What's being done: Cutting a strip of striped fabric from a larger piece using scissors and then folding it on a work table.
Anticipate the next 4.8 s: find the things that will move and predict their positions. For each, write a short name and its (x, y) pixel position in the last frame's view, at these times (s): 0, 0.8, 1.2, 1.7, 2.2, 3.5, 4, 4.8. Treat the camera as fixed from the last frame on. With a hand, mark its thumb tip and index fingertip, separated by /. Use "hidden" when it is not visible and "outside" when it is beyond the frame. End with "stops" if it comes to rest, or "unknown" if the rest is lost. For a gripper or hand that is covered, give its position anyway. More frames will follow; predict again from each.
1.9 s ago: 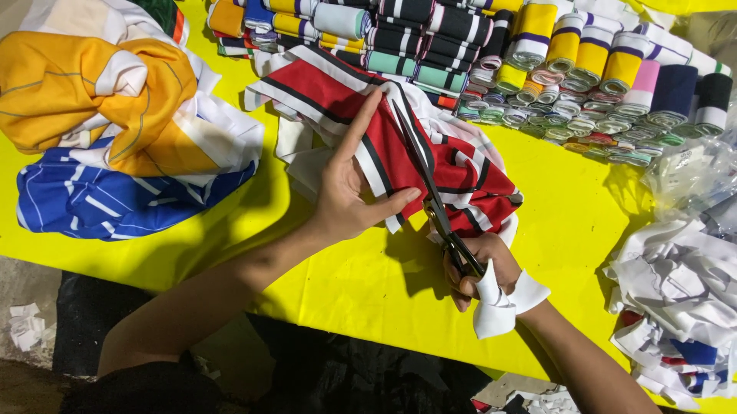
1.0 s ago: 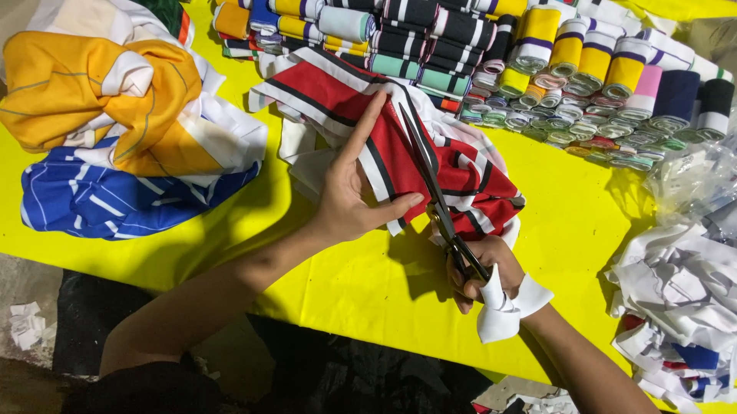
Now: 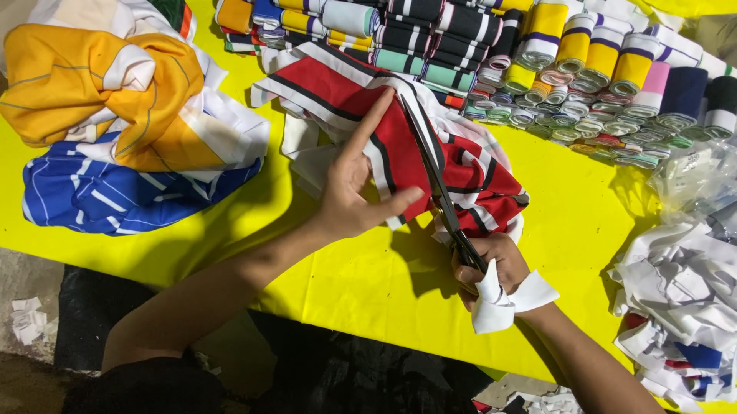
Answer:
red fabric strip with black and white stripes: (395, 147) (385, 140) (383, 141) (383, 140) (384, 140) (377, 130) (379, 138) (383, 142)
left hand: (412, 165)/(386, 103) (406, 167)/(377, 85) (408, 170)/(375, 86) (407, 169)/(375, 85) (407, 168)/(373, 84) (381, 141)/(368, 88) (396, 157)/(375, 85) (405, 171)/(377, 86)
right hand: (455, 274)/(459, 286) (469, 290)/(463, 290) (465, 290)/(460, 288) (465, 289)/(460, 289) (453, 281)/(459, 288) (448, 282)/(455, 289) (471, 290)/(464, 291) (474, 292)/(463, 289)

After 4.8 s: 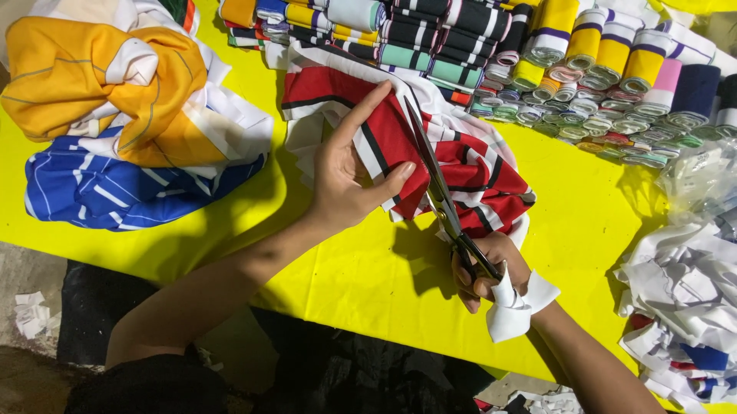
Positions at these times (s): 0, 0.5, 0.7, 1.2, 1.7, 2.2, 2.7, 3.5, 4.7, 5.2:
red fabric strip with black and white stripes: (387, 138) (387, 138) (388, 138) (390, 141) (382, 123) (383, 133) (385, 136) (390, 142) (383, 135) (385, 135)
left hand: (408, 168)/(382, 82) (411, 168)/(381, 81) (410, 170)/(383, 83) (410, 171)/(383, 83) (394, 140)/(374, 83) (406, 157)/(383, 86) (408, 160)/(381, 89) (416, 169)/(382, 90) (410, 161)/(377, 86) (413, 162)/(376, 85)
right hand: (477, 291)/(466, 288) (473, 291)/(466, 289) (469, 289)/(464, 291) (461, 280)/(461, 288) (460, 277)/(468, 280) (480, 292)/(471, 287) (460, 285)/(466, 285) stops

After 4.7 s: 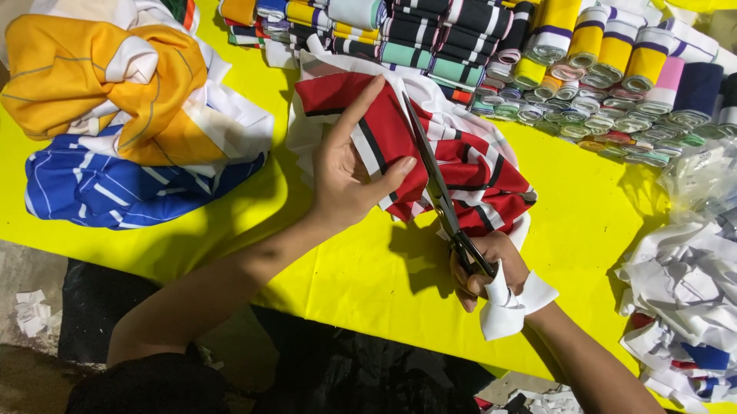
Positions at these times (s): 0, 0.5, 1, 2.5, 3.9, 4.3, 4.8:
red fabric strip with black and white stripes: (383, 133) (385, 134) (387, 136) (386, 129) (387, 131) (388, 128) (375, 117)
left hand: (410, 160)/(377, 85) (413, 161)/(376, 83) (413, 165)/(379, 86) (406, 151)/(376, 79) (408, 160)/(374, 87) (395, 149)/(377, 90) (382, 130)/(371, 75)
right hand: (468, 288)/(471, 284) (464, 283)/(457, 279) (453, 278)/(461, 281) (476, 278)/(458, 264) (447, 271)/(453, 281) (452, 271)/(462, 282) (446, 290)/(465, 286)

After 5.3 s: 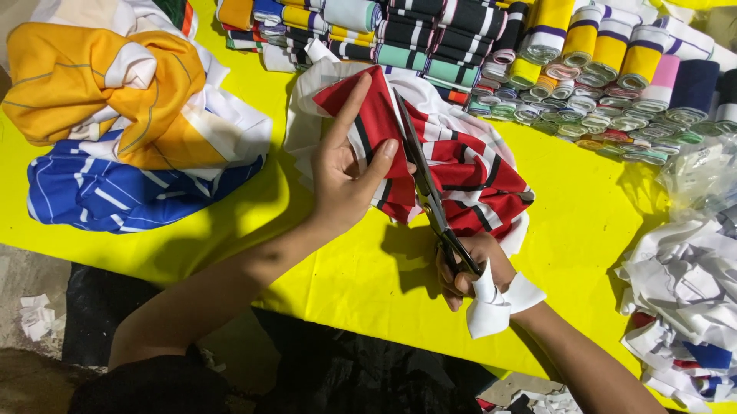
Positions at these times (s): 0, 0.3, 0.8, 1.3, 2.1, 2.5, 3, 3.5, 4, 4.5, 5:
red fabric strip with black and white stripes: (374, 127) (379, 127) (378, 131) (380, 134) (380, 134) (379, 137) (373, 141) (375, 130) (380, 133) (382, 134) (386, 137)
left hand: (392, 142)/(367, 83) (394, 143)/(373, 93) (398, 152)/(369, 96) (402, 158)/(372, 98) (401, 159)/(369, 97) (364, 131)/(335, 74) (367, 117)/(360, 82) (388, 143)/(367, 91) (398, 151)/(369, 93) (401, 156)/(373, 96) (406, 159)/(376, 98)
right hand: (452, 287)/(456, 284) (456, 280)/(453, 284) (458, 289)/(448, 286) (458, 286)/(448, 287) (447, 276)/(449, 291) (446, 275)/(455, 287) (444, 275)/(453, 283) (449, 285)/(461, 283) (454, 289)/(463, 280) (454, 279)/(463, 283) (447, 270)/(459, 283)

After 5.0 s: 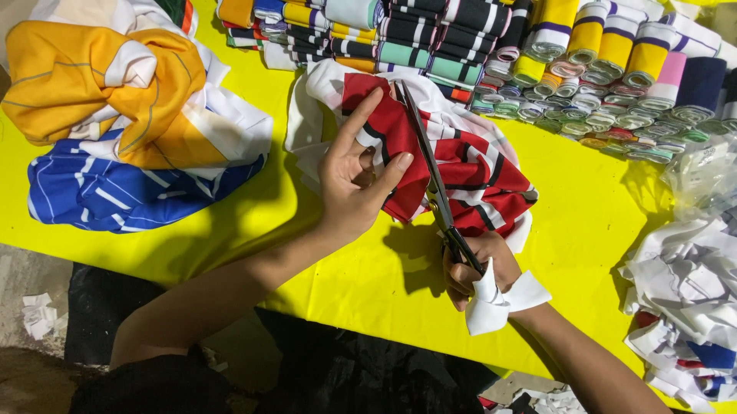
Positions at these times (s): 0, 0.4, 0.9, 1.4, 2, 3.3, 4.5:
black tailor scissors: (440, 200) (440, 198) (451, 190) (459, 183) (599, 238) stops
red fabric strip with black and white stripes: (389, 136) (391, 137) (400, 149) (397, 181) (478, 194) (464, 217) (460, 187)
left hand: (409, 158)/(378, 96) (412, 162)/(382, 99) (418, 169)/(395, 106) (408, 171)/(411, 124) (475, 215)/(480, 144) (406, 160)/(426, 154) (454, 123)/(473, 135)
right hand: (450, 269)/(462, 283) (457, 276)/(465, 282) (464, 268)/(473, 286) (491, 244)/(504, 217) (456, 245)/(440, 222) (497, 232)/(480, 197) (489, 169)/(482, 189)

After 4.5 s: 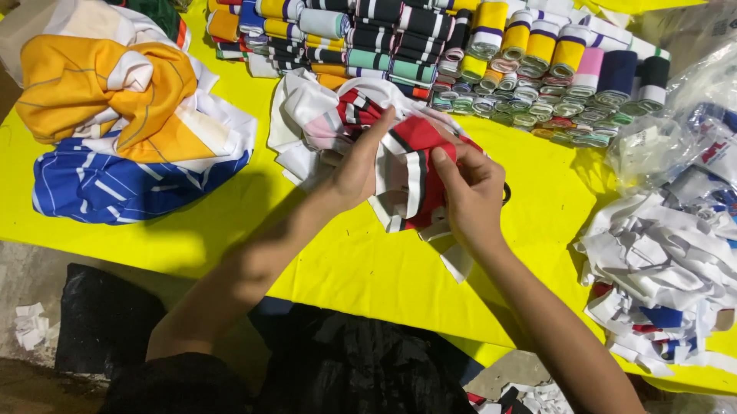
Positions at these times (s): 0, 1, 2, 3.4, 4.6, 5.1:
red fabric strip with black and white stripes: (415, 170) (401, 169) (412, 171) (384, 150) (377, 175) (401, 169)
left hand: (404, 112)/(424, 124) (414, 137)/(425, 155) (383, 131)/(429, 117) (358, 90)/(381, 75) (334, 75)/(361, 67) (414, 78)/(437, 80)
right hand: (438, 152)/(433, 170) (409, 181)/(411, 177) (415, 159)/(419, 164) (392, 200)/(389, 197) (405, 267)/(404, 272) (405, 215)/(424, 244)

